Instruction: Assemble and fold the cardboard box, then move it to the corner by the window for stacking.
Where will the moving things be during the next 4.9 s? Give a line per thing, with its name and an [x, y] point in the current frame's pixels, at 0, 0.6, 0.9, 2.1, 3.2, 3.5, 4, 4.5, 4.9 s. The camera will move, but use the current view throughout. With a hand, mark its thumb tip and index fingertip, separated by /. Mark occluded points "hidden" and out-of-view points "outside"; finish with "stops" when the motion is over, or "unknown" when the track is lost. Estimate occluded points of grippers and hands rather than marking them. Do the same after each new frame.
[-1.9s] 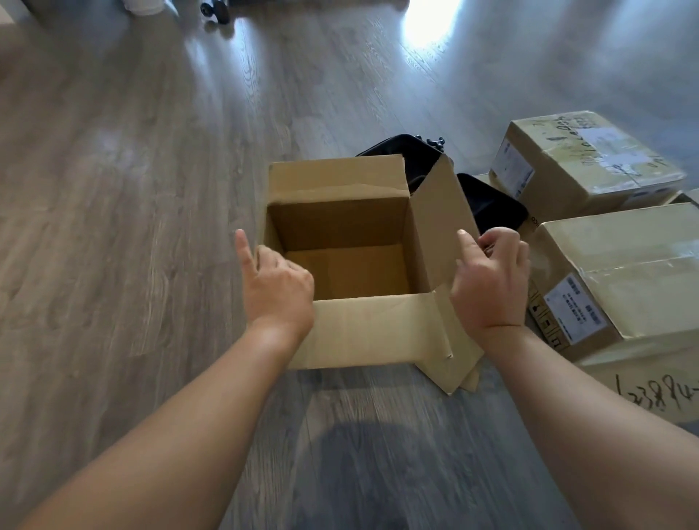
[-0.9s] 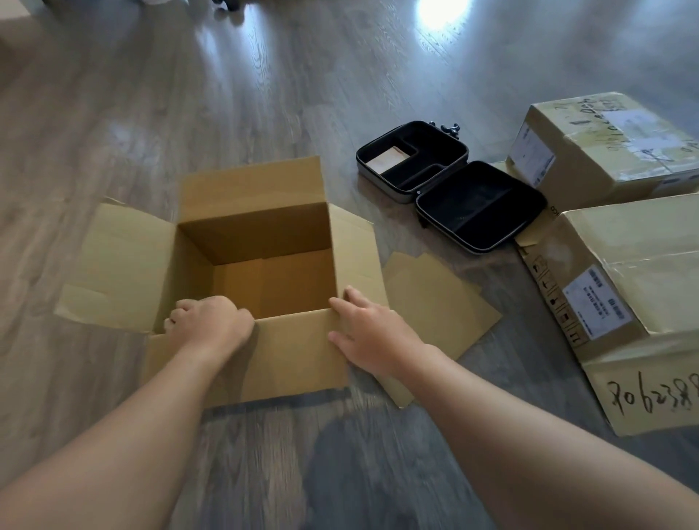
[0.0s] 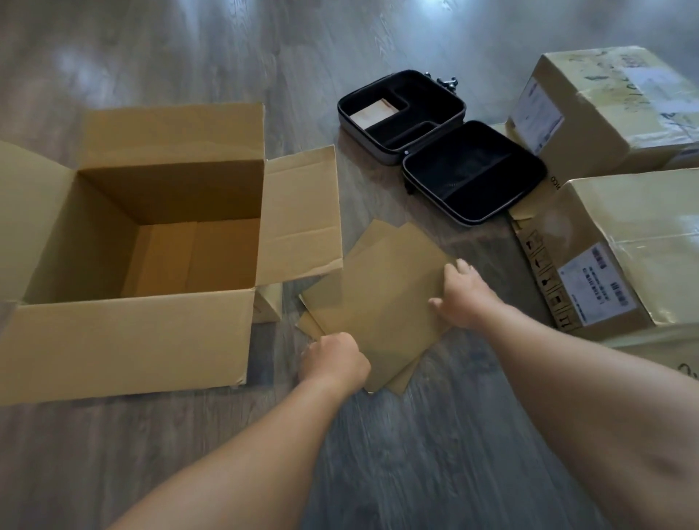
PICO cardboard box: [158, 243] [158, 243] [158, 243] [158, 243] [158, 243] [158, 243] [169, 255] [227, 244] [306, 233]
flat cardboard insert sheets: [382, 301] [384, 301] [396, 320] [473, 278] [73, 241] [65, 240] [281, 240] stops
left hand: [347, 358]/[341, 356] [346, 351]/[320, 329] [353, 346]/[346, 346] [396, 280]/[397, 275] [24, 258]/[50, 251] [29, 264]/[48, 260] [68, 268]/[70, 267] [139, 267]/[142, 264] [169, 232]/[169, 213]
right hand: [429, 297]/[450, 265] [444, 316]/[459, 281] [466, 332]/[472, 296] [522, 303]/[540, 282] [216, 254]/[242, 251] [205, 254]/[229, 240] [214, 270]/[242, 256] [291, 267]/[309, 272] [403, 255]/[416, 213]

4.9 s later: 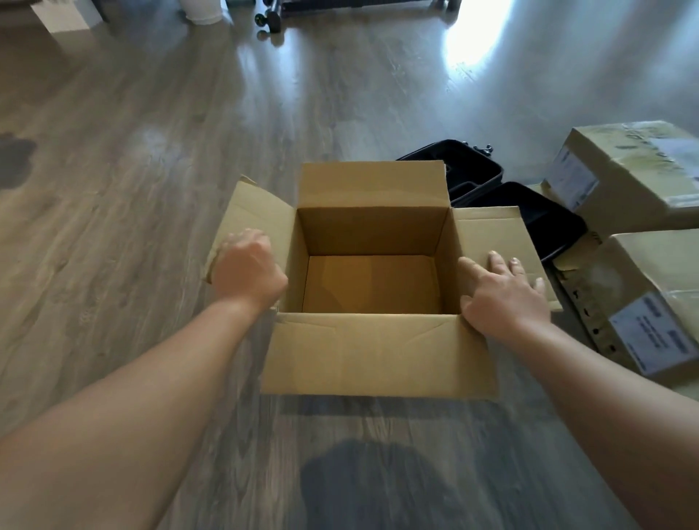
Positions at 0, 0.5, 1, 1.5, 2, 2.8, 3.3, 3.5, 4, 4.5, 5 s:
PICO cardboard box: [374, 273] [379, 265] [376, 264] [376, 265] [374, 262] [382, 292] [383, 293] [383, 293] [385, 300] [385, 310] [379, 308]
left hand: [263, 268]/[262, 252] [258, 244]/[252, 236] [331, 244]/[327, 237] [278, 298]/[299, 284] [271, 290]/[294, 281] [307, 281]/[297, 274] [309, 286]/[299, 265] [309, 286]/[297, 261] [314, 286]/[307, 281] [315, 287]/[304, 264] [309, 280]/[297, 263]
right hand: [461, 295]/[471, 259] [504, 256]/[524, 256] [418, 264]/[428, 262] [490, 329]/[453, 285] [464, 289]/[456, 281] [467, 288]/[476, 301] [439, 261]/[454, 245] [431, 251]/[449, 231] [441, 261]/[478, 204] [451, 286]/[458, 264] [439, 285]/[453, 262]

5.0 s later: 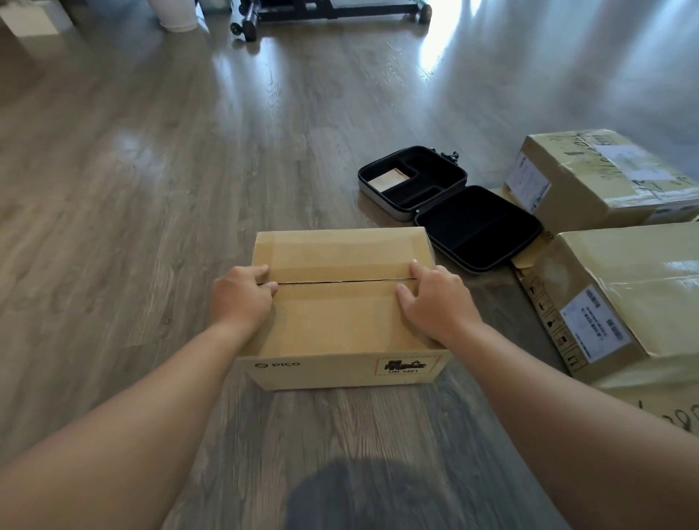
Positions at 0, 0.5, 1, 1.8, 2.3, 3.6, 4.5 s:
PICO cardboard box: [343, 306] [217, 241] hidden hidden hidden hidden hidden
left hand: [273, 280]/[262, 264] [82, 233]/[81, 214] unknown
right hand: [398, 282]/[412, 260] [313, 217]/[337, 173] unknown

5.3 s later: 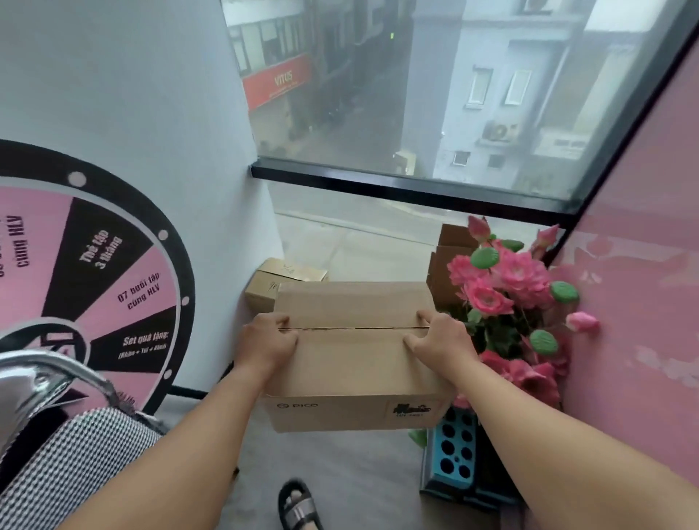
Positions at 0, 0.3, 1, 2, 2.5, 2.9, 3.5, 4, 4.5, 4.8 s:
PICO cardboard box: [356, 350] [335, 287] [351, 263] [351, 294] [350, 289] [351, 283] [351, 283] hidden hidden hidden
left hand: [294, 332]/[292, 331] [290, 277]/[290, 271] [323, 259]/[321, 253] [321, 292]/[324, 289] [332, 286]/[327, 285] [360, 230]/[354, 237] [427, 175]/[423, 191] [522, 272]/[533, 282] outside unknown
right hand: [406, 337]/[418, 312] [376, 283]/[386, 270] [380, 271]/[386, 265] [372, 312]/[380, 297] [370, 300]/[380, 293] [380, 239]/[391, 244] [445, 193]/[462, 208] [535, 328]/[568, 369] outside unknown

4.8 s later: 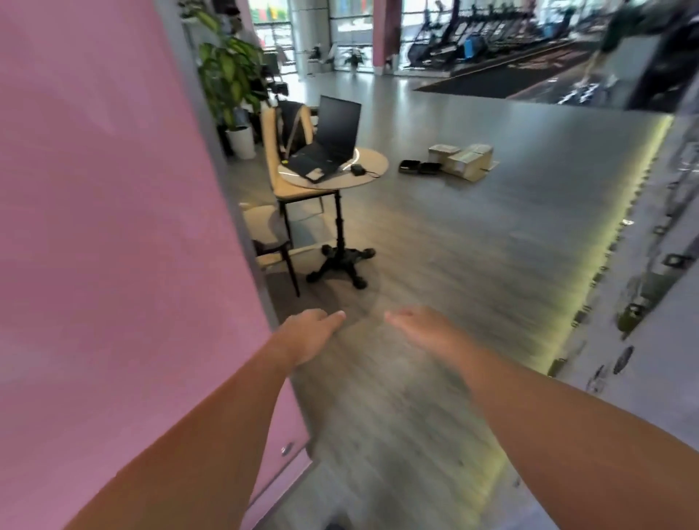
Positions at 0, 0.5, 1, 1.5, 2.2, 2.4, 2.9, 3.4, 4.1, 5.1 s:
left hand: [344, 312]/[333, 325] [429, 212]/[416, 224] [465, 163]/[456, 176] [476, 135]/[469, 147] [512, 105]/[503, 116] [513, 103]/[504, 113] [517, 91]/[509, 101] [517, 86]/[511, 94] [490, 93]/[486, 100] [467, 154]/[463, 159]
right hand: [384, 313]/[392, 330] [450, 228]/[454, 245] [490, 173]/[495, 185] [497, 140]/[501, 150] [525, 111]/[527, 121] [527, 106]/[529, 115] [530, 93]/[533, 101] [526, 86]/[526, 93] [501, 91]/[502, 97] [476, 150]/[476, 152]

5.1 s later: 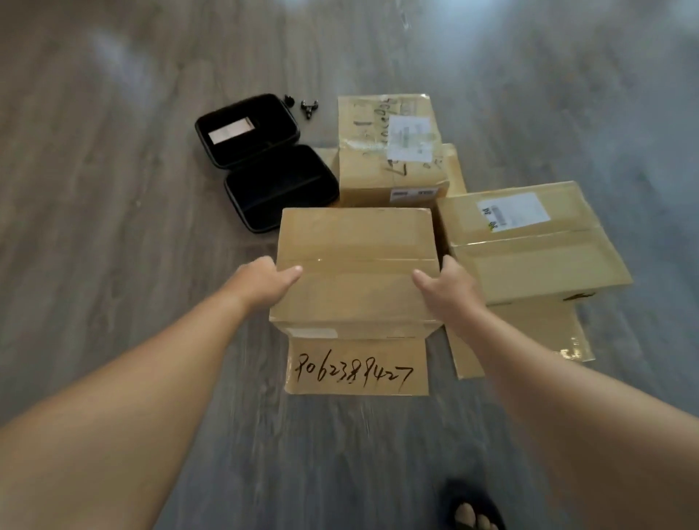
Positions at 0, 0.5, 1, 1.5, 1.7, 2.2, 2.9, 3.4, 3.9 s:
cardboard box with handwritten number: [356, 279] [326, 328] [290, 357] [231, 321] [185, 283] [186, 285] [206, 319] [205, 317] [186, 312]
left hand: [300, 268]/[279, 273] [260, 308]/[225, 312] [152, 326]/[161, 358] [69, 304]/[93, 326] [48, 319]/[68, 334] [117, 392]/[111, 365] [136, 358]/[124, 381] [192, 350]/[196, 348] [126, 375]/[112, 367]
right hand: [412, 269]/[432, 266] [393, 277]/[404, 296] [301, 258]/[322, 272] [263, 224]/[285, 260] [248, 237]/[265, 258] [287, 294]/[262, 269] [274, 310]/[273, 289] [227, 334]/[219, 326] [287, 269]/[271, 242]

